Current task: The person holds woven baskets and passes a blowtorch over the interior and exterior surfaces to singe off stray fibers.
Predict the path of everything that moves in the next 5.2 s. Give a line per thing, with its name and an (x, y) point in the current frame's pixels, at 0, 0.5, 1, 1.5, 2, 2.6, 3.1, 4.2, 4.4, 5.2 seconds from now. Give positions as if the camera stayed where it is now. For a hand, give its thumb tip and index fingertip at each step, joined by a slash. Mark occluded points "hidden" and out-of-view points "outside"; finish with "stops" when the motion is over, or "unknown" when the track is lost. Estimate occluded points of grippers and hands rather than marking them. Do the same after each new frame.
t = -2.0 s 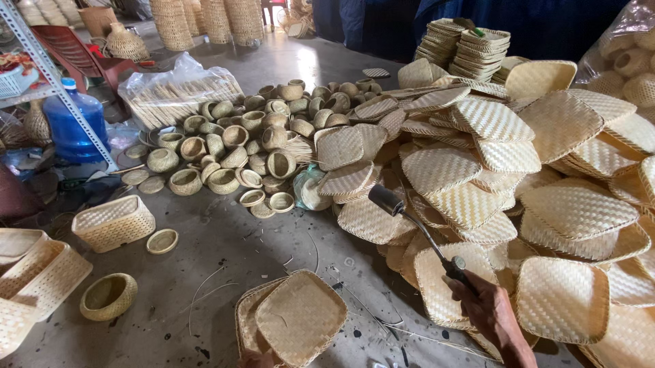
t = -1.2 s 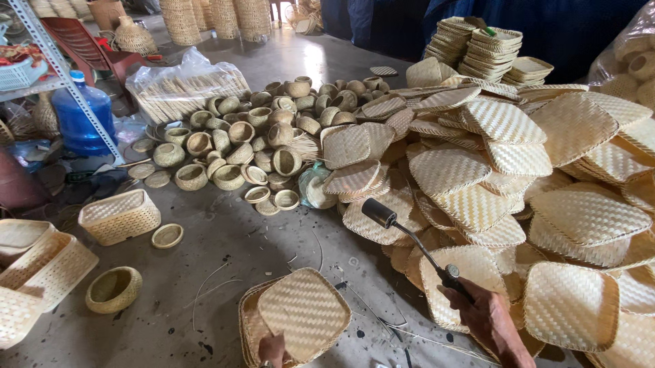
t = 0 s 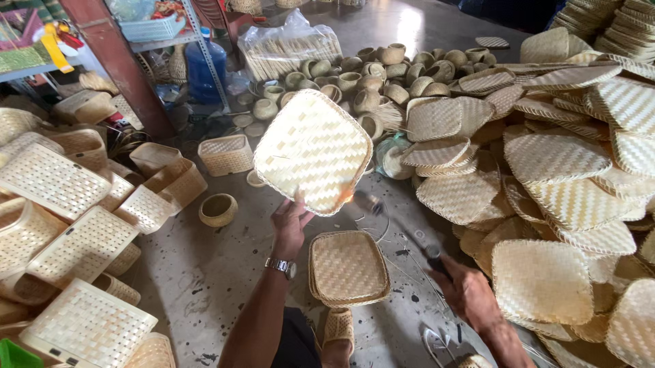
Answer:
gas blowtorch with black handle: (407, 234) (427, 211) (432, 203) (438, 200) (434, 199) (393, 198) (395, 228) (478, 188) (494, 181) (443, 201)
square woven bamboo tray: (312, 152) (318, 161) (329, 176) (341, 187) (344, 192) (352, 201) (347, 191) (389, 195) (402, 209) (393, 271)
left hand: (299, 196)/(300, 191) (301, 203)/(301, 197) (305, 208)/(303, 205) (311, 213)/(312, 209) (314, 214)/(314, 207) (320, 219)/(318, 214) (317, 215)/(318, 212) (346, 229)/(352, 231) (354, 244)/(356, 234) (354, 233)/(355, 244)
right hand: (432, 273)/(431, 260) (445, 250)/(447, 235) (449, 241)/(453, 231) (453, 235)/(457, 229) (452, 235)/(454, 230) (417, 233)/(414, 224) (429, 260)/(417, 246) (450, 222)/(454, 229) (464, 221)/(469, 227) (450, 247)/(453, 240)

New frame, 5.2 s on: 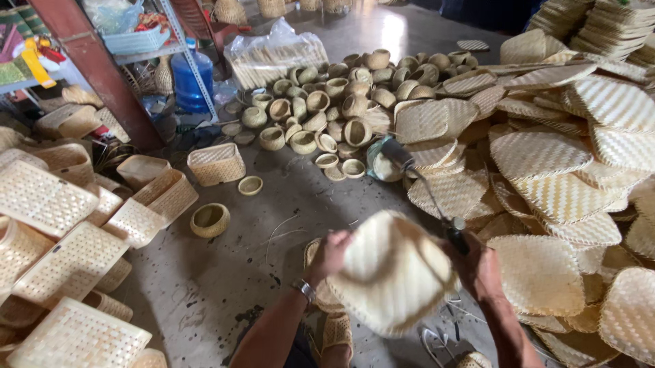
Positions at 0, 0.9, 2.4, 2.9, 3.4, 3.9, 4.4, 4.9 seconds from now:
gas blowtorch with black handle: (434, 201) (408, 239) (416, 233) (421, 227) (416, 223) (426, 230) (460, 241) (443, 248)
square woven bamboo tray: (389, 273) (310, 182) (320, 201) (327, 211) (336, 225) (338, 237) (337, 269) (346, 250)
left hand: (349, 237)/(350, 248) (269, 206)/(274, 200) (274, 206)/(275, 205) (280, 207)/(282, 207) (293, 210)/(295, 212) (313, 216)/(312, 211) (334, 247)/(345, 239) (339, 245)/(338, 231)
right hand: (443, 246)/(446, 239) (429, 277)/(434, 270) (436, 269)/(439, 258) (440, 265)/(440, 254) (435, 257)/(436, 249) (450, 269)/(448, 263) (484, 279)/(483, 267) (465, 287)/(464, 272)

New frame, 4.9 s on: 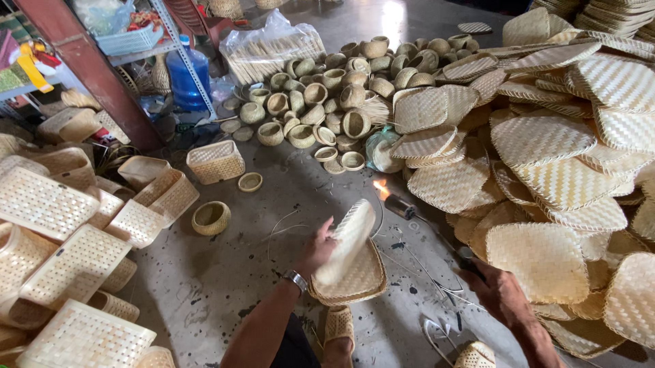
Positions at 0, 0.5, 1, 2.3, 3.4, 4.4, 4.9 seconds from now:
gas blowtorch with black handle: (442, 237) (427, 227) (379, 231) (422, 191) (388, 238) (432, 188) (400, 204)
square woven bamboo tray: (345, 241) (347, 221) (332, 201) (329, 204) (304, 179) (313, 184) (322, 187)
left hand: (337, 236)/(336, 223) (310, 211)/(319, 211) (300, 206)/(308, 204) (286, 202)/(292, 211) (263, 201)/(271, 191) (259, 204)/(273, 194) (271, 203)/(280, 195)
right hand: (464, 277)/(463, 261) (448, 261)/(440, 261) (412, 266)/(408, 259) (453, 220)/(448, 211) (420, 264)/(415, 252) (469, 218)/(464, 212) (444, 241)/(432, 228)

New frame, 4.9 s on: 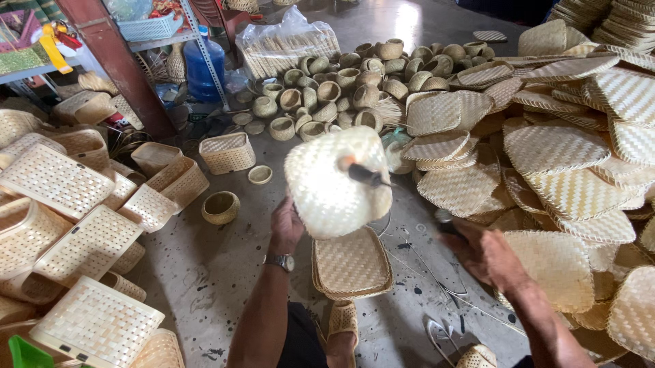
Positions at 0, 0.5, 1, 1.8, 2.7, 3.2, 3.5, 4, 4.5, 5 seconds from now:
gas blowtorch with black handle: (414, 201) (465, 210) outside (577, 210) (520, 214) (504, 219) (459, 218) (406, 223) (422, 208) (432, 191)
square woven bamboo tray: (337, 182) (360, 239) (538, 195) hidden hidden hidden hidden hidden hidden hidden
square woven bamboo tray: (351, 263) (351, 263) (351, 263) (351, 263) (356, 249) (355, 212) (352, 159) (327, 135) (326, 142) (336, 154)
left hand: (286, 194)/(295, 187) (324, 212)/(330, 217) (462, 185)/(464, 188) (340, 274)/(329, 279) (335, 275)/(328, 283) (343, 249)/(334, 244) (327, 201)/(329, 202) (307, 189)/(307, 183) (305, 193)/(304, 189) (307, 197)/(305, 192)
right hand: (456, 240)/(444, 227) (493, 251)/(494, 236) outside/(646, 266) (579, 260)/(583, 252) (537, 259)/(547, 245) (520, 259)/(526, 247) (477, 258)/(478, 243) (431, 257)/(436, 244) (444, 240)/(447, 231) (449, 223)/(452, 215)

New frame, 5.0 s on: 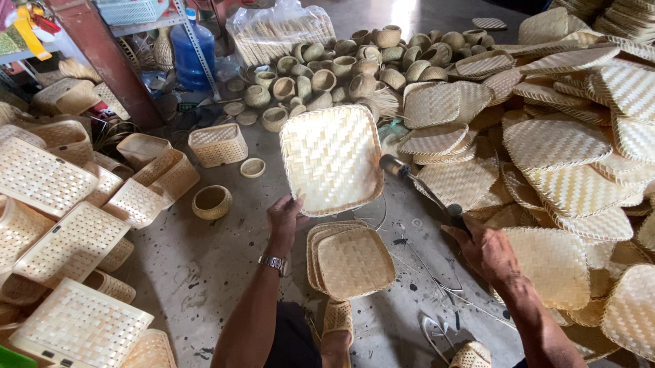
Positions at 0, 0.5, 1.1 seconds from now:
gas blowtorch with black handle: (432, 195) (441, 182) (420, 172)
square woven bamboo tray: (331, 160) (344, 171) (353, 181)
left hand: (300, 199)/(298, 194) (306, 204)/(306, 196) (314, 206)/(312, 200)
right hand: (449, 231)/(452, 221) (458, 220)/(462, 212) (442, 206)/(442, 197)

